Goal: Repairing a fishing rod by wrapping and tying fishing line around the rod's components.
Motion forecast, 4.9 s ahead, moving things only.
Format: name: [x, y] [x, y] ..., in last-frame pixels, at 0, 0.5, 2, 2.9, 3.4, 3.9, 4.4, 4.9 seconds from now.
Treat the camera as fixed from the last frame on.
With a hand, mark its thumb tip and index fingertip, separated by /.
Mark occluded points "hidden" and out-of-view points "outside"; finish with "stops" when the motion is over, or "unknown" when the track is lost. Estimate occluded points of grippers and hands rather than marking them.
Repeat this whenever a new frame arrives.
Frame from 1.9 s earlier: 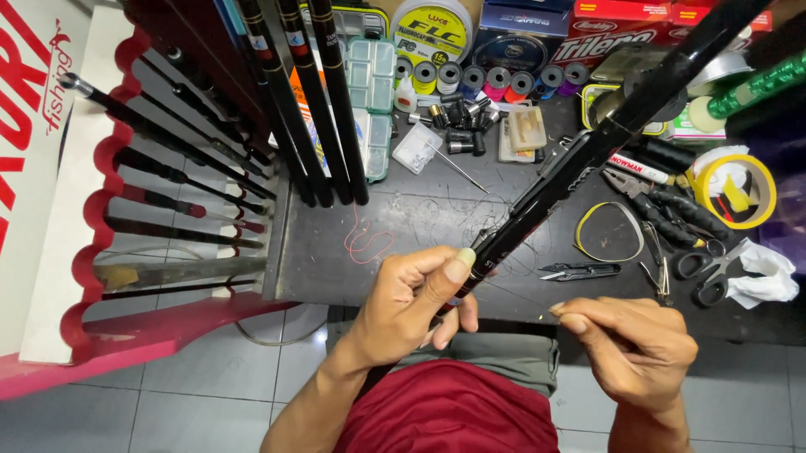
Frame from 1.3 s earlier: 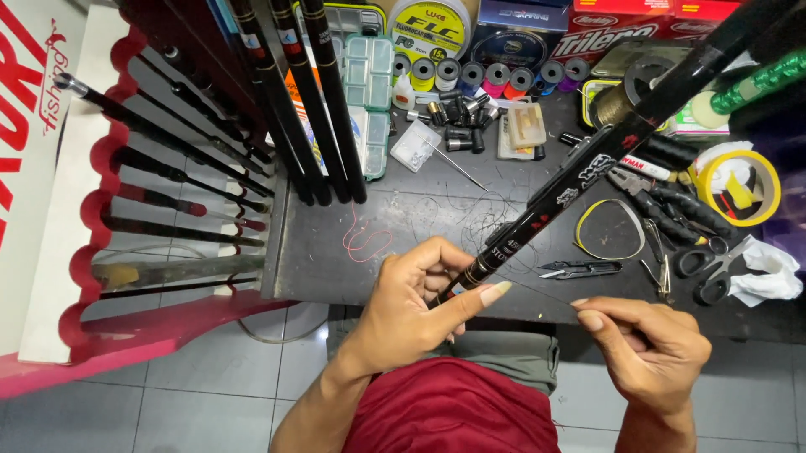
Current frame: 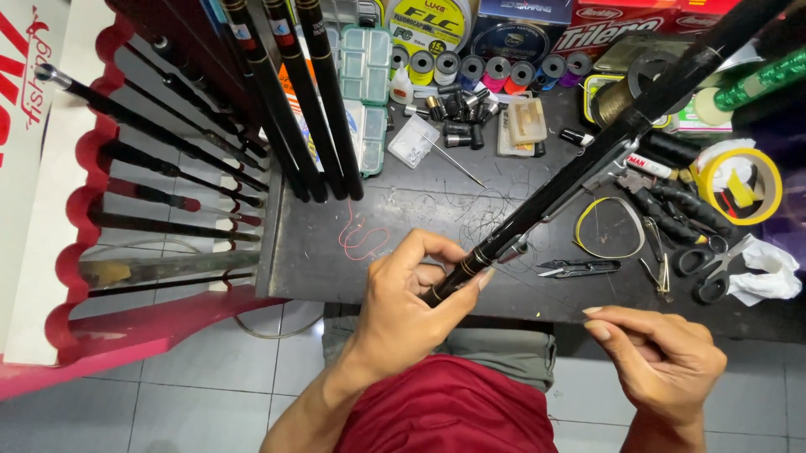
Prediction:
black fishing rod with metal reel seat: [574, 176] [585, 188] [588, 186] [584, 183] [580, 185] [584, 192] [592, 202] [598, 206]
left hand: [486, 282]/[465, 262] [495, 299]/[494, 281] [499, 302]/[488, 282] [499, 292]/[481, 277] [498, 289]/[494, 271] [501, 295]/[482, 272] [506, 299]/[495, 271] [507, 307]/[512, 290]

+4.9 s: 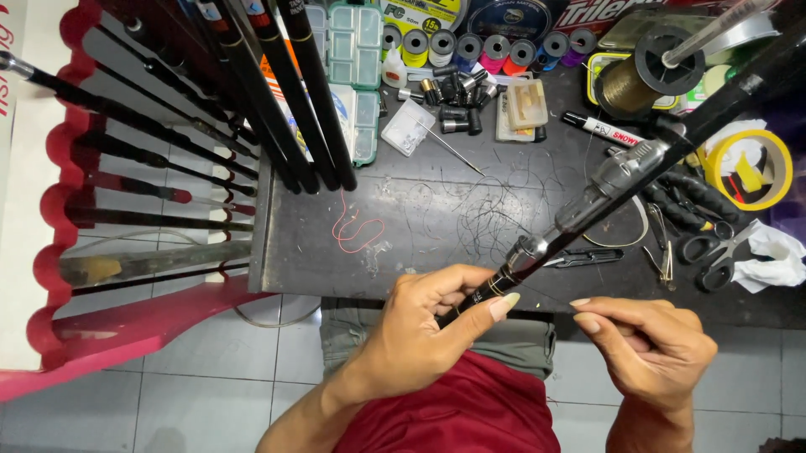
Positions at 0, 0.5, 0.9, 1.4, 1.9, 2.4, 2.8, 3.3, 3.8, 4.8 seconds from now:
black fishing rod with metal reel seat: [602, 199] [608, 206] [603, 203] [595, 191] [611, 203] [594, 187] [584, 167] [592, 168] [600, 169] [610, 185]
thin dark wrapping line: [547, 293] [547, 294] [546, 291] [546, 291] [564, 275] [547, 280] [535, 285] [535, 273] [536, 273] [542, 286]
left hand: [505, 306]/[510, 288] [513, 311]/[507, 295] [509, 305]/[497, 268] [506, 295]/[505, 264] [525, 319]/[523, 269] [514, 295]/[509, 259] [488, 256]/[499, 246] [498, 267]/[497, 242] [506, 276]/[502, 241] [510, 293]/[507, 263]
right hand: [580, 310]/[586, 303] [575, 310]/[582, 303] [574, 309]/[580, 302] [582, 319]/[585, 309] [602, 280]/[590, 278] [593, 299]/[585, 295] [569, 317]/[573, 307] [569, 291]/[571, 285] [568, 290]/[569, 284] [581, 305]/[582, 297]

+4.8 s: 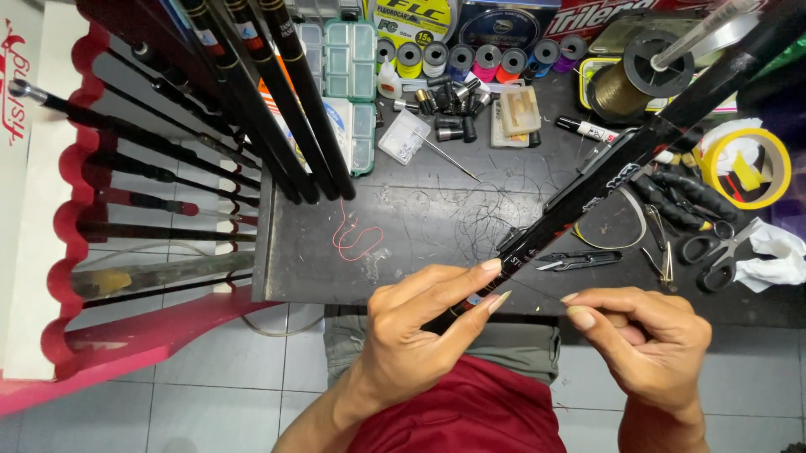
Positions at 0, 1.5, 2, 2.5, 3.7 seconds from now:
black fishing rod with metal reel seat: [589, 187] [569, 173] [568, 177] [579, 188] [587, 198]
left hand: [497, 296]/[492, 266] [488, 290]/[476, 252] [492, 287]/[469, 264] [491, 296]/[492, 280] [504, 313]/[498, 289]
right hand: [574, 307]/[574, 299] [592, 305]/[596, 294] [585, 300]/[585, 292] [581, 304]/[586, 295] [569, 309]/[572, 301]

